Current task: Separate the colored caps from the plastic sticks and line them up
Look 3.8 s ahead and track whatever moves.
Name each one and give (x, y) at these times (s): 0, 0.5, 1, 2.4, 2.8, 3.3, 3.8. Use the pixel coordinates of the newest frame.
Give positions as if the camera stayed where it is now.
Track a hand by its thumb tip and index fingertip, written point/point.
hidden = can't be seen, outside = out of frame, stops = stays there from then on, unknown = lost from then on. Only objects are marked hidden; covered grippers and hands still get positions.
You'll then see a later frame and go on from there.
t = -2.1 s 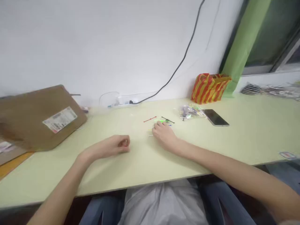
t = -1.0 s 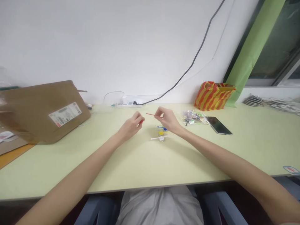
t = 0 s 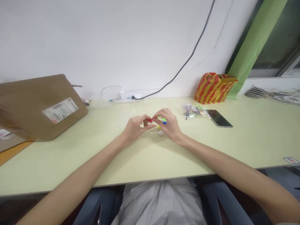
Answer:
red plastic arrow stick: (151, 120) (152, 121) (152, 118) (154, 123) (153, 121) (157, 132) (160, 140)
red round cap: (149, 120) (152, 121) (152, 118) (154, 124) (153, 121) (156, 133) (159, 141)
left hand: (155, 125)/(150, 123) (157, 124)/(156, 123) (156, 122)/(155, 121) (159, 126)/(156, 126) (158, 124)/(157, 123) (160, 135)/(162, 135) (164, 144)/(165, 138)
right hand: (154, 118)/(153, 121) (153, 119)/(154, 122) (153, 125)/(151, 119) (156, 121)/(152, 124) (156, 120)/(152, 121) (172, 108)/(166, 100) (169, 113)/(162, 110)

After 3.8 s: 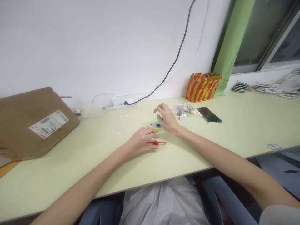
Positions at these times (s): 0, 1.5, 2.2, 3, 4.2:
black stick with cap: hidden (163, 119) (163, 116) (150, 121) (153, 112)
clear plastic bag: (119, 124) (125, 122) (133, 123) (133, 132) (133, 133)
left hand: (159, 147)/(159, 140) (129, 125)/(122, 115) (135, 127)/(132, 113) (132, 125)/(131, 127) (136, 121)/(135, 124)
right hand: (161, 115)/(154, 113) (164, 117)/(165, 119) (168, 117)/(167, 119) (154, 119)/(152, 122) (159, 110)/(155, 113)

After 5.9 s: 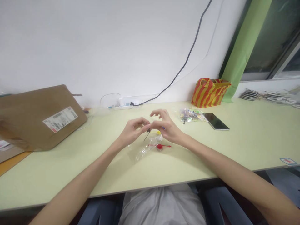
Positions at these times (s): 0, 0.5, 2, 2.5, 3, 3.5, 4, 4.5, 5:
black stick with cap: (148, 132) (141, 137) (146, 118) (145, 127) (138, 125) (141, 124) (143, 125) (149, 126) (147, 124)
green stick with cap: (163, 125) (163, 125) (163, 125) (165, 112) (160, 114) (163, 113) (160, 116) (148, 123) (144, 121)
clear plastic bag: (145, 144) (139, 130) (141, 107) (146, 115) (143, 119) (147, 119) (149, 120) (149, 123) (146, 111)
left hand: (151, 126)/(151, 128) (140, 114)/(137, 119) (143, 117)/(146, 118) (142, 120)/(145, 125) (138, 122)/(137, 124) (141, 122)/(140, 125) (142, 123)/(144, 122) (144, 124)/(148, 119) (137, 114)/(141, 115)
right hand: (156, 124)/(151, 131) (150, 129)/(150, 129) (171, 125)/(170, 126) (173, 108)/(170, 109) (170, 110)/(166, 111) (171, 109)/(167, 110) (168, 112)/(164, 111) (159, 120)/(158, 119) (162, 113)/(159, 108)

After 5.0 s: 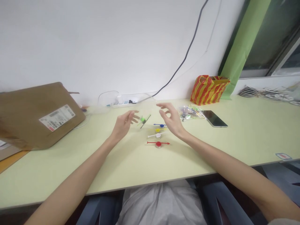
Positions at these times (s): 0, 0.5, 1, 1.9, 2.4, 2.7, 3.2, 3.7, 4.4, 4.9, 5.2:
black stick with cap: (145, 122) (150, 123) (150, 117) (140, 123) (138, 128) (140, 127) (139, 131) (143, 134) (134, 123) hidden hidden
green stick with cap: (142, 119) (144, 123) (143, 117) (138, 120) (138, 125) (138, 125) (139, 127) (142, 130) (138, 127) (136, 126) (135, 125)
blue stick with cap: (162, 126) hidden hidden (162, 124) (161, 115) (159, 117) (151, 116) (145, 121) (133, 118) (139, 122) (139, 122)
clear plastic bag: (144, 109) (147, 110) (148, 104) (143, 117) (144, 119) (147, 121) (147, 122) (147, 126) (138, 117) (143, 120) (144, 119)
left hand: (135, 112)/(139, 113) (140, 114)/(146, 110) (144, 120)/(146, 119) (137, 116)/(138, 118) (138, 117)/(139, 117) (142, 124)/(143, 118) (142, 121)/(145, 115) (146, 126)/(148, 119) (138, 119)/(136, 113) (140, 120)/(140, 116) (137, 117)/(138, 116)
right hand: (161, 111)/(157, 106) (148, 126)/(153, 132) (152, 122)/(153, 122) (164, 125)/(166, 127) (166, 115)/(164, 117) (162, 117)/(161, 119) (161, 115)/(154, 117) (152, 118)/(156, 121) (163, 127)/(163, 127) (160, 127)/(162, 128) (163, 128)/(162, 129)

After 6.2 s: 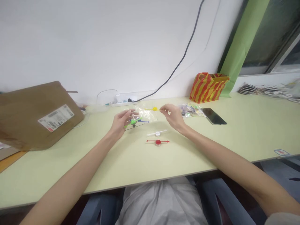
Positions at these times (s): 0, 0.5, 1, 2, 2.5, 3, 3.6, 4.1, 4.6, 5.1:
black stick with cap: (134, 126) (137, 129) (142, 130) (162, 115) (150, 112) (140, 109) (137, 125) (131, 127) (133, 128) (136, 130)
green stick with cap: (133, 122) (136, 125) (140, 126) (160, 118) (147, 114) (136, 111) (140, 122) (133, 123) (133, 124) (137, 126)
blue stick with cap: (139, 121) (142, 123) (147, 125) (157, 112) (145, 113) (134, 105) (141, 120) (137, 122) (138, 125) (141, 126)
yellow stick with cap: (155, 109) (149, 113) (144, 118) (153, 118) (140, 112) (128, 108) (146, 120) (143, 121) (150, 124) (152, 124)
white stick with cap: (157, 133) (157, 133) (157, 133) (157, 133) (157, 133) (157, 133) (159, 137) (156, 130) (157, 120) (150, 122)
clear plastic bag: (144, 116) (144, 119) (146, 122) (156, 111) (150, 112) (135, 98) (142, 119) (138, 118) (142, 119) (146, 121)
left hand: (133, 111)/(135, 111) (137, 113)/(140, 113) (139, 113)/(143, 112) (146, 121)/(146, 108) (149, 125)/(147, 108) (135, 111)/(135, 111) (134, 113)/(135, 115) (127, 111)/(126, 114) (128, 111)/(127, 114) (133, 112)/(132, 115)
right hand: (162, 110)/(160, 112) (155, 114)/(154, 117) (154, 114)/(150, 115) (162, 105)/(162, 109) (159, 107)/(155, 109) (154, 128)/(156, 127) (159, 137)/(160, 137) (157, 133)/(161, 132) (164, 120)/(165, 119) (158, 121)/(158, 124)

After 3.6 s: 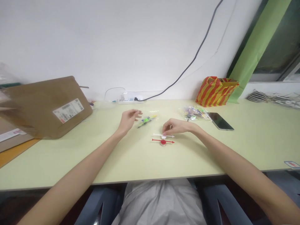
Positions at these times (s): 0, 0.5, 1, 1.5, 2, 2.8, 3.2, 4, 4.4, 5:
black stick with cap: (143, 123) (137, 124) (138, 126) (142, 128) (146, 130) (148, 130) (149, 130) (151, 126) (162, 124) (164, 121)
green stick with cap: (146, 120) (138, 121) (138, 122) (143, 124) (148, 128) (147, 125) (144, 125) (147, 119) (159, 120) (160, 120)
blue stick with cap: (147, 118) (143, 121) (144, 123) (147, 125) (151, 127) (152, 127) (149, 127) (154, 122) (160, 119) (160, 119)
yellow stick with cap: (151, 119) (149, 120) (155, 123) (158, 123) (160, 124) (162, 124) (155, 124) (159, 117) (157, 114) (152, 120)
white stick with cap: (164, 136) (161, 130) (162, 120) (155, 121) (154, 122) hidden hidden hidden hidden hidden
clear plastic bag: (148, 117) (144, 116) (148, 118) (151, 120) (153, 122) (154, 123) (152, 123) (153, 115) (159, 116) (159, 115)
left hand: (141, 111)/(141, 113) (134, 108)/(133, 111) (135, 109)/(134, 112) (140, 110)/(139, 113) (149, 126)/(151, 117) (149, 130)/(152, 118) (149, 130)/(152, 119) (153, 123)/(152, 115) (152, 123)/(152, 118) (155, 126)/(157, 118)
right hand: (164, 136)/(165, 137) (162, 132)/(166, 132) (169, 121)/(170, 120) (163, 121)/(163, 124) (162, 120)/(157, 121) (170, 124)/(169, 125) (162, 122)/(161, 123) (159, 116)/(161, 119) (163, 111)/(164, 108) (166, 109)/(169, 109)

